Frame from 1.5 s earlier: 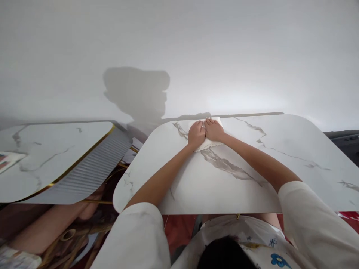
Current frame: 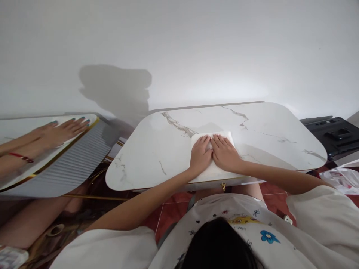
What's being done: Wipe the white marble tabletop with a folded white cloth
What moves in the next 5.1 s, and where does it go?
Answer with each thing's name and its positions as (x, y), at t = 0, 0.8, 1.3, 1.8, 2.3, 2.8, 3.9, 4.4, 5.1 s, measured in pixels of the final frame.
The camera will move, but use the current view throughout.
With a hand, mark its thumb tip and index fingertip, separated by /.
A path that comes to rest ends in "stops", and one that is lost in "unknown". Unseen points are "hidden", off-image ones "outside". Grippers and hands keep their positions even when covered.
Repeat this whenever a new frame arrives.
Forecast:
folded white cloth: (214, 156) (222, 128) (217, 112) (230, 114) (231, 136) (249, 158) (238, 112) (251, 120) (269, 153)
left hand: (208, 149)/(212, 137) (219, 122)/(222, 116) (216, 106)/(220, 108) (229, 109)/(233, 109) (229, 130)/(231, 123) (247, 154)/(247, 139) (237, 107)/(239, 105) (252, 115)/(253, 110) (267, 148)/(268, 136)
right hand: (213, 151)/(209, 139) (223, 122)/(219, 116) (218, 108)/(215, 105) (231, 112)/(229, 106) (231, 132)/(230, 123) (250, 155)/(246, 141) (239, 108)/(236, 103) (253, 116)/(251, 109) (271, 149)/(265, 136)

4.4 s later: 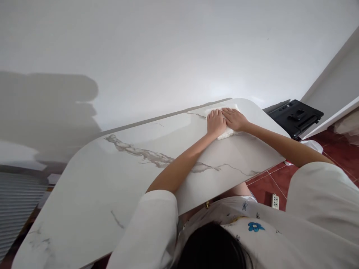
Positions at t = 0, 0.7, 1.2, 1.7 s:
folded white cloth: (223, 122) (247, 156) (249, 133) (226, 115)
left hand: (222, 117)/(222, 110) (243, 151)/(242, 137) (250, 127)/(248, 118) (225, 109)/(225, 104)
right hand: (223, 117)/(220, 110) (247, 152)/(239, 138) (252, 127)/(245, 119) (226, 110)/(222, 105)

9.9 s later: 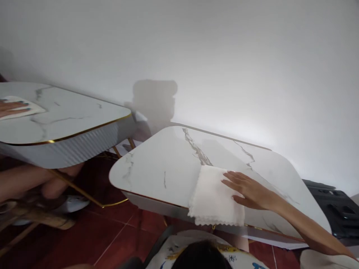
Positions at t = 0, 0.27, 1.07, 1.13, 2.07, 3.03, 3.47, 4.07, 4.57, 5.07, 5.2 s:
folded white cloth: (218, 196) (194, 189) (182, 137) (179, 136) (140, 183) (178, 136) (195, 139) (157, 170) (172, 179) (187, 147) (188, 142)
right hand: (234, 197)/(222, 182) (207, 190)/(200, 173) (180, 131)/(184, 127) (177, 131)/(181, 126) (137, 181)/(145, 163) (180, 131)/(181, 127) (194, 135)/(196, 130) (150, 169)/(160, 156) (170, 177)/(175, 161) (187, 142)/(187, 136) (188, 138)/(188, 133)

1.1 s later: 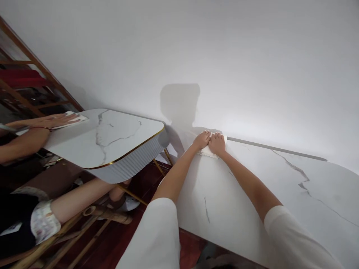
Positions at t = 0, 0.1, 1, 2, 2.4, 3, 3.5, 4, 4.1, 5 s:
folded white cloth: (213, 145) (209, 144) (184, 205) (209, 145) (227, 147) (197, 188) (214, 200) (220, 157) (220, 151) (234, 166)
left hand: (210, 137)/(213, 135) (207, 137)/(211, 134) (182, 193)/(187, 178) (208, 138)/(211, 135) (224, 140)/(226, 137) (194, 178)/(199, 167) (211, 187)/(213, 175) (219, 148)/(221, 145) (219, 144)/(221, 141) (233, 158)/(235, 152)
right hand: (211, 140)/(213, 134) (208, 140)/(211, 134) (182, 205)/(186, 183) (211, 139)/(210, 135) (225, 143)/(227, 137) (191, 189)/(198, 172) (212, 200)/(214, 179) (221, 153)/(219, 146) (221, 148)/(219, 141) (233, 164)/(236, 153)

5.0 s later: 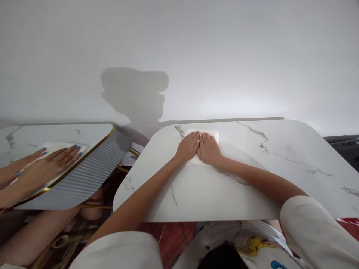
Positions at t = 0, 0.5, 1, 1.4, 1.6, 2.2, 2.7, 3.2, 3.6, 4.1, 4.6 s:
folded white cloth: (201, 148) (184, 195) (204, 155) (202, 134) (208, 129) (210, 137) (197, 172) (217, 191) (216, 145) (220, 127) (222, 145)
left hand: (198, 141)/(201, 134) (181, 187)/(184, 170) (202, 147)/(204, 139) (199, 127)/(202, 123) (205, 123)/(208, 119) (207, 131)/(210, 126) (193, 166)/(196, 154) (210, 180)/(210, 163) (214, 137)/(215, 131) (218, 122)/(221, 120) (221, 139)/(223, 132)
right hand: (198, 146)/(200, 135) (183, 198)/(182, 176) (205, 152)/(202, 140) (202, 129)/(201, 121) (208, 124)/(209, 118) (209, 134)/(211, 126) (197, 169)/(198, 154) (217, 183)/(213, 166) (217, 140)/(215, 131) (221, 123)/(220, 117) (224, 141)/(224, 132)

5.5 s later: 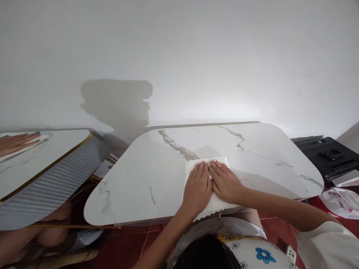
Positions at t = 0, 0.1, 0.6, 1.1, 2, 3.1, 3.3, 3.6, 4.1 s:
folded white cloth: (210, 188) (212, 183) (204, 140) (210, 133) (224, 190) (217, 131) (223, 135) (222, 149) (223, 185)
left hand: (208, 178)/(208, 163) (210, 173)/(210, 160) (203, 134)/(206, 130) (208, 129)/(211, 125) (220, 183)/(222, 165) (218, 127)/(219, 124) (221, 131)/(222, 126) (220, 145)/(222, 137) (222, 180)/(224, 161)
right hand: (211, 181)/(207, 166) (213, 176)/(209, 162) (206, 137)/(204, 130) (211, 130)/(210, 124) (229, 184)/(222, 167) (221, 127)/(221, 122) (224, 131)/(225, 125) (223, 145)/(224, 136) (228, 178)/(225, 162)

